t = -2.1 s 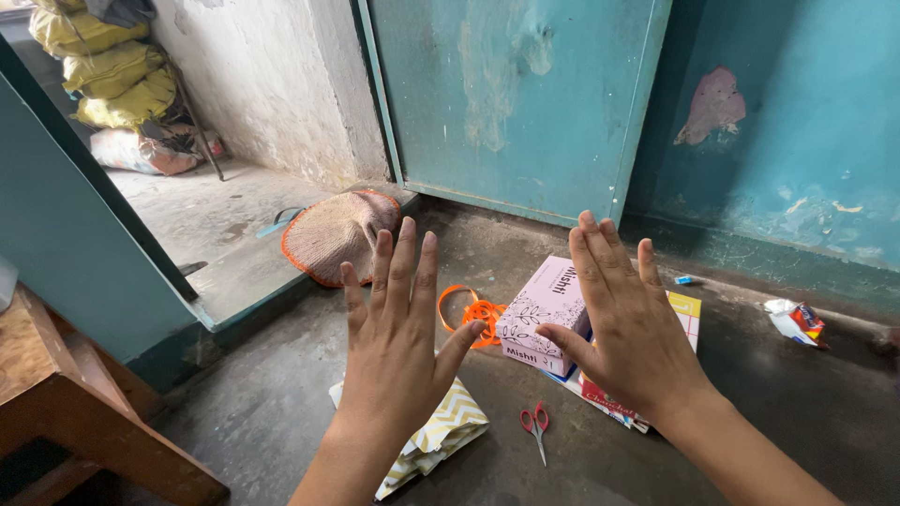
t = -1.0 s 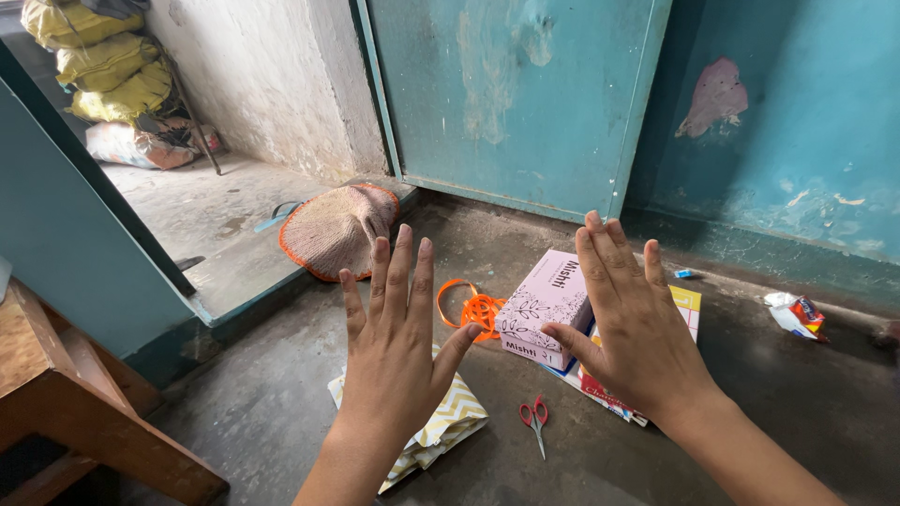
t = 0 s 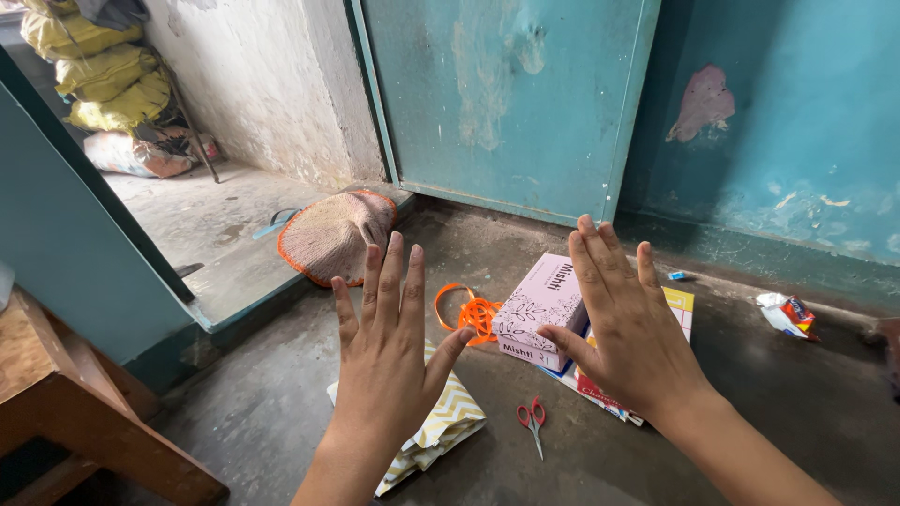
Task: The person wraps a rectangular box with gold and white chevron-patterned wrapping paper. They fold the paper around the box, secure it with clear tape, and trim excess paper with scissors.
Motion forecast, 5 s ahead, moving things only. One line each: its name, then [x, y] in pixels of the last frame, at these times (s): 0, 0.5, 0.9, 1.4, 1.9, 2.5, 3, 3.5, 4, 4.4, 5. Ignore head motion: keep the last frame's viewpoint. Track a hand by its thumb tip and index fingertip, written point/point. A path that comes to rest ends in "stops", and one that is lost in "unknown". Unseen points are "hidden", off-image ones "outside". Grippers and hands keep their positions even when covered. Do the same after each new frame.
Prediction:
pink Mishti shoebox: [543, 309] [543, 309] [543, 309] [543, 309] [543, 309] [543, 309] [543, 309] [532, 315] [511, 316] [442, 364] [440, 368]
left hand: [470, 334]/[411, 251] [465, 351]/[396, 256] [453, 390]/[383, 294] [423, 394]/[363, 320] [422, 391]/[388, 358] [405, 398]/[381, 381] [438, 399]/[424, 378] [521, 368]/[504, 345] [461, 352]/[466, 358] [423, 409]/[420, 398] [417, 422]/[422, 415]
right hand: [541, 333]/[582, 233] [549, 350]/[600, 234] [521, 380]/[564, 268] [491, 380]/[524, 286] [483, 407]/[503, 344] [504, 416]/[510, 380] [530, 386]/[547, 376] [557, 349]/[558, 359] [546, 373]/[534, 371] [504, 429]/[492, 408] [533, 457]/[534, 432]

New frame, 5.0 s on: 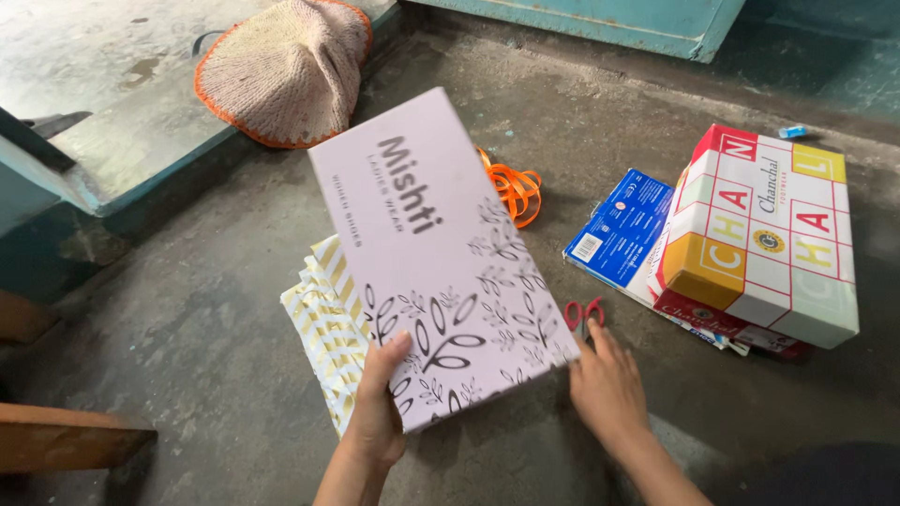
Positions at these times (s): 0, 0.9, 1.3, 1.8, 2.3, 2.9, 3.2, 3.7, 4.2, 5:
pink Mishti shoebox: [443, 260] [448, 222] [434, 234] [438, 230] [450, 242] [458, 253] [456, 250] [569, 320] [622, 266] [633, 249]
red-handled scissors: [585, 320] [628, 254] [628, 254] [628, 254] [628, 254] [653, 251] [757, 274] [774, 278] stops
multicolored Chanchal shoebox: [762, 239] [796, 164] [839, 169] stops
flat blue stationery pack: [633, 239] [710, 154] [702, 161] stops
orange ribbon: [512, 190] [512, 190] [512, 190] [504, 195] [682, 127] [682, 127] [682, 127] [682, 127] [682, 127] [671, 125]
left hand: [402, 340]/[413, 317] [408, 311]/[396, 292] [396, 327]/[383, 307] [408, 343]/[407, 306] [411, 341]/[401, 312] [417, 347]/[405, 319] [412, 338]/[402, 308] [490, 404]/[471, 339] [492, 215]/[476, 197] [516, 116]/[521, 85]
right hand: [573, 362]/[575, 329] [730, 219]/[696, 196] [579, 227]/[575, 194] [525, 225]/[520, 212] [672, 224]/[669, 208] [672, 269]/[681, 259] [748, 291]/[762, 277] [598, 354]/[573, 341] [637, 309]/[595, 312] [638, 316]/[637, 305]

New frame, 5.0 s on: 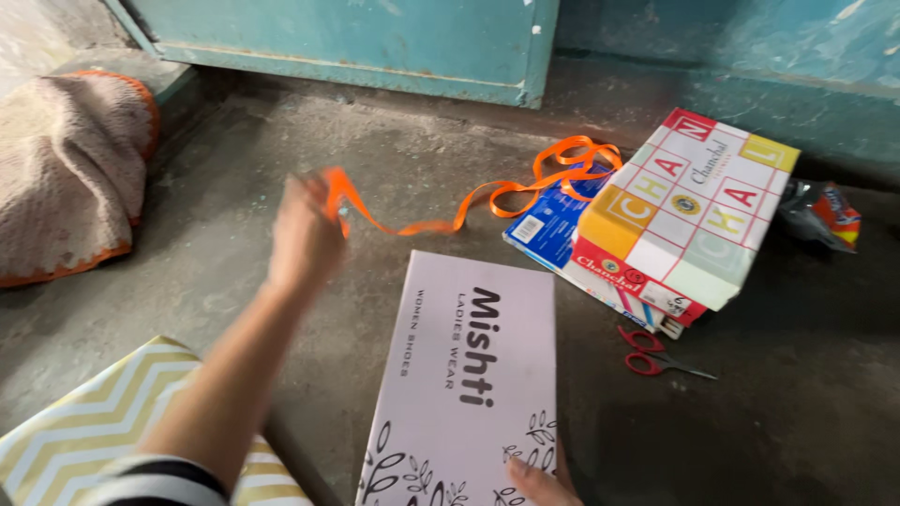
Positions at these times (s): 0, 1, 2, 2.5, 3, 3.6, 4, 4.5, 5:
pink Mishti shoebox: [467, 401] [448, 439] [456, 395] [473, 408] [496, 390] [536, 374] [598, 328] [575, 349] [628, 337]
orange ribbon: [506, 190] [393, 359] stops
gold and white chevron wrapping paper sheet: [127, 422] [182, 487] [88, 482] outside outside outside outside outside outside
left hand: [330, 221]/[325, 186] outside outside outside outside [53, 438]/[54, 435] [101, 427]/[113, 429] [230, 471]/[212, 496] [206, 436]/[194, 422]
right hand: [518, 434]/[521, 403] [487, 466]/[481, 419] [481, 426]/[479, 405] [528, 434]/[515, 419] [546, 421]/[519, 409] [580, 408]/[551, 382] [670, 388]/[644, 351] [644, 401]/[612, 372] [695, 405]/[657, 362]

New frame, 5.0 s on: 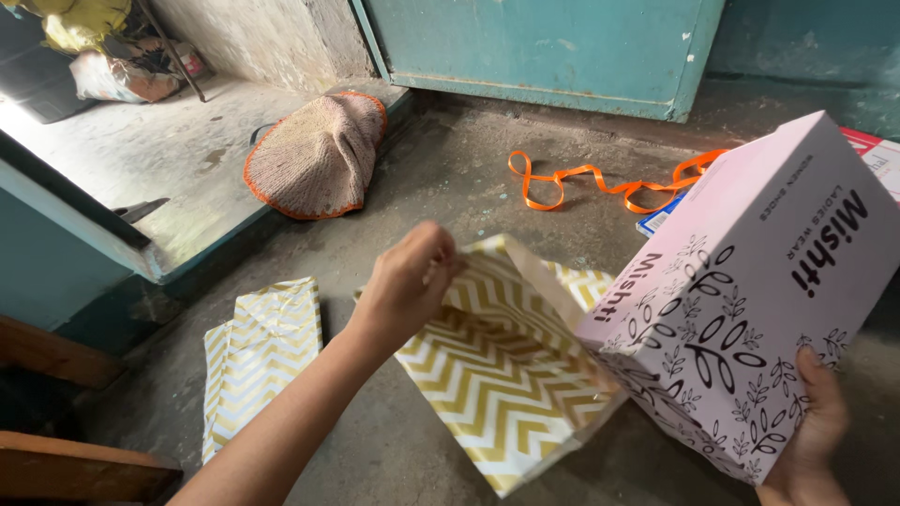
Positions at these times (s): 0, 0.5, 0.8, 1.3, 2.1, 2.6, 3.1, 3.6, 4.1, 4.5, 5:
pink Mishti shoebox: [745, 298] [746, 294] [718, 300] [695, 297] [701, 315] [684, 309] [684, 308] [693, 304] [629, 333] [587, 350] [515, 324]
gold and white chevron wrapping paper sheet: [499, 358] [479, 307] [459, 313] [458, 347] [455, 345] [423, 347] [433, 356] [485, 335] [463, 349] stops
left hand: [453, 263]/[452, 251] [367, 197]/[363, 188] [353, 193]/[331, 177] [514, 331]/[483, 299] [617, 387]/[630, 339] [512, 339]/[510, 309] [457, 313]/[474, 295] [349, 292]/[363, 254] [254, 358]/[257, 326] [418, 378]/[418, 355] [437, 350]/[455, 339]
right hand: [798, 351]/[772, 330] [804, 349]/[774, 334] [778, 348]/[754, 336] [746, 347]/[709, 328] [769, 352]/[733, 340] [745, 345]/[713, 335] [745, 345]/[711, 330] [751, 349]/[714, 333] [679, 355]/[647, 351] [633, 365]/[604, 376] [550, 329]/[534, 325]

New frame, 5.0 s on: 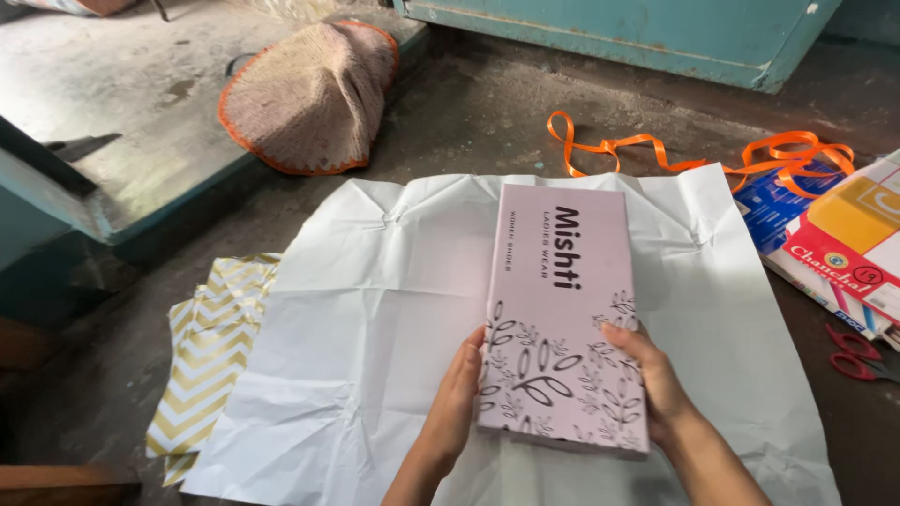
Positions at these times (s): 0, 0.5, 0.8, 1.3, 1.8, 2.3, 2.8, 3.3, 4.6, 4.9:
pink Mishti shoebox: [562, 316] [548, 310] [550, 309] [551, 307] [549, 308] [556, 302] [553, 304] [555, 304] [533, 294] [531, 292]
gold and white chevron wrapping paper sheet: [499, 344] [499, 344] [499, 344] [499, 344] [499, 344] [499, 344] [499, 344] [499, 344] [444, 332] [434, 330]
left hand: [469, 344]/[484, 327] [496, 371]/[479, 332] [514, 419]/[480, 337] [505, 408]/[478, 340] [502, 403]/[473, 343] [498, 384]/[477, 339] [502, 356]/[470, 302] [504, 359]/[476, 309] [531, 297]/[548, 312] [529, 307]/[512, 292]
right hand: [610, 328]/[581, 316] [605, 323]/[591, 309] [607, 327]/[597, 308] [608, 328]/[598, 312] [610, 327]/[597, 312] [616, 323]/[604, 309] [598, 353]/[616, 292] [607, 353]/[615, 290] [564, 363]/[581, 294] [566, 354]/[583, 289]

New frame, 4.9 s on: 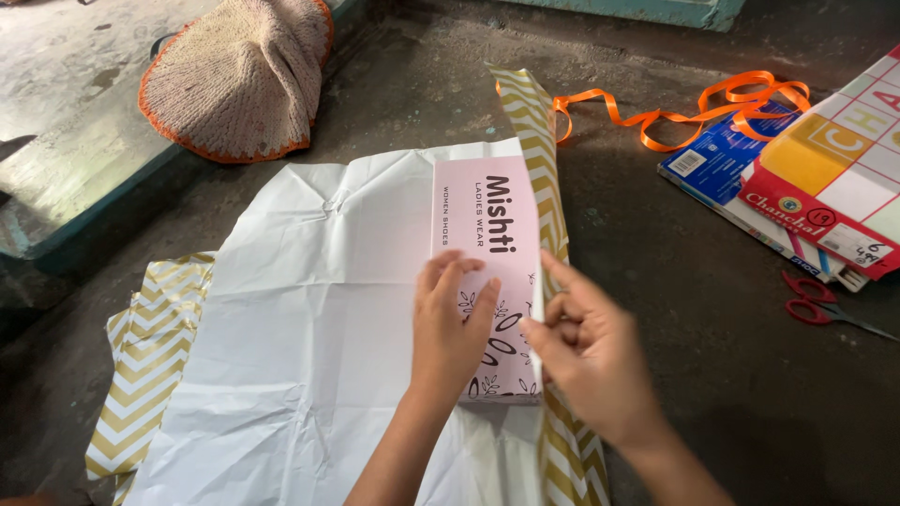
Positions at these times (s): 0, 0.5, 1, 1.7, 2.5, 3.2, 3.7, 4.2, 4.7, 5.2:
pink Mishti shoebox: [489, 267] [502, 289] [506, 296] [521, 305] hidden hidden hidden hidden hidden hidden
gold and white chevron wrapping paper sheet: [394, 316] [400, 319] [420, 328] [432, 340] [444, 335] [446, 334] [443, 335] [444, 338] [443, 332] [443, 317]
left hand: [488, 282]/[471, 268] [457, 335]/[430, 337] [457, 337]/[447, 348] [478, 375]/[451, 388] [436, 311]/[455, 329] [446, 326]/[456, 339] [450, 333]/[459, 341] [454, 345]/[462, 350] [438, 289]/[450, 294] [432, 214]/[433, 189]
right hand: [526, 327]/[539, 259] [580, 322]/[582, 247] [655, 293]/[659, 220] [648, 313]/[636, 225] [442, 373]/[440, 342] [459, 412]/[448, 394] [443, 439]/[437, 417] [449, 351]/[467, 284] [447, 351]/[454, 283] [446, 357]/[451, 279]

